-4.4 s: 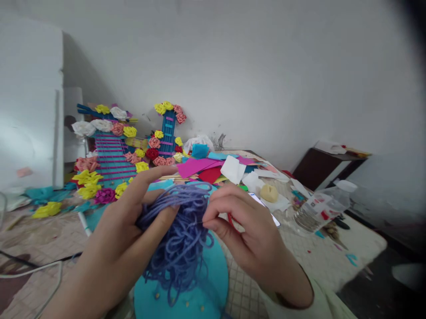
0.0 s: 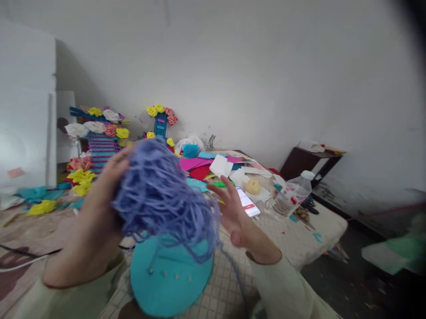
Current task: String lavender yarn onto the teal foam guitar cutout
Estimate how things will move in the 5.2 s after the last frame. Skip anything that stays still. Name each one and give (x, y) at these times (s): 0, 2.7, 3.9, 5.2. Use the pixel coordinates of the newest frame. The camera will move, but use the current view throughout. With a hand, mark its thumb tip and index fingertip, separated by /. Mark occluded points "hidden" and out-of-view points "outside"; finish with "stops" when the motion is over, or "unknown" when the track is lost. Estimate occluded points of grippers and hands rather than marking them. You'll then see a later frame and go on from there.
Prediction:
tangled lavender yarn ball: (160, 195) (218, 251) (206, 235) (210, 223)
left hand: (148, 164)/(148, 153) (115, 169)/(106, 175) (190, 210)/(188, 222) (147, 186)/(141, 190)
right hand: (225, 242)/(218, 182) (200, 245)/(199, 238) (187, 235)/(188, 213) (227, 202)/(226, 209)

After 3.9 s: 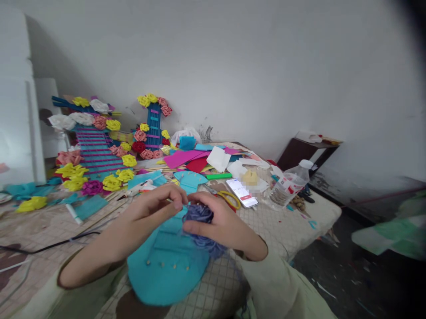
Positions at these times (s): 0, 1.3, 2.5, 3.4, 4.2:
tangled lavender yarn ball: (202, 227) (205, 215) (196, 227) (183, 227) (184, 220)
left hand: (184, 202)/(182, 214) (134, 178)/(128, 182) (194, 207)/(190, 204) (188, 201)/(183, 210) (184, 197)/(179, 206)
right hand: (182, 227)/(183, 205) (224, 193)/(223, 200) (205, 214)/(203, 213) (192, 210)/(190, 208) (311, 273)/(319, 284)

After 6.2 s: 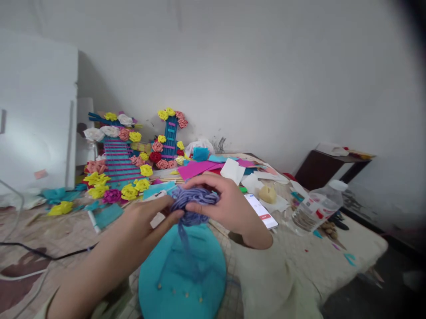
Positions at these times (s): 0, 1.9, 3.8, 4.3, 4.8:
tangled lavender yarn ball: (192, 205) (194, 192) hidden (214, 185) (206, 193)
left hand: (182, 216)/(173, 222) (185, 201)/(176, 210) unknown

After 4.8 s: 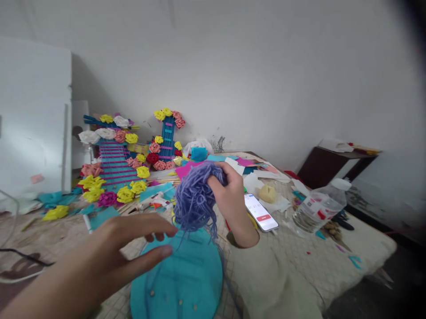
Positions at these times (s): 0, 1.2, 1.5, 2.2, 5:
tangled lavender yarn ball: (196, 196) (179, 216) (190, 186) (218, 169) (190, 217)
left hand: (169, 244)/(174, 228) (167, 203)/(173, 211) (156, 198)/(158, 214) (145, 211)/(140, 201) (178, 205)/(179, 206)
right hand: (208, 175)/(206, 168) (179, 212)/(173, 192) (190, 188)/(195, 173) (221, 166)/(229, 158) unknown

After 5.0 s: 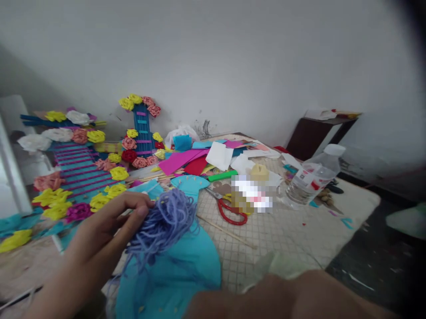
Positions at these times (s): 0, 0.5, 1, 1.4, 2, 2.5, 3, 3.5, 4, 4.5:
tangled lavender yarn ball: (164, 222) (162, 223) (154, 220) (145, 223) (168, 165) (137, 190) (147, 203) (153, 223) (163, 211) (143, 220)
left hand: (144, 210)/(148, 212) (142, 211)/(144, 213) (132, 208)/(137, 208) (122, 206)/(128, 206) (122, 214)/(135, 217) (118, 205)/(123, 236) (127, 208)/(126, 232) (132, 212)/(139, 223) (132, 210)/(136, 233) (147, 210)/(142, 191)

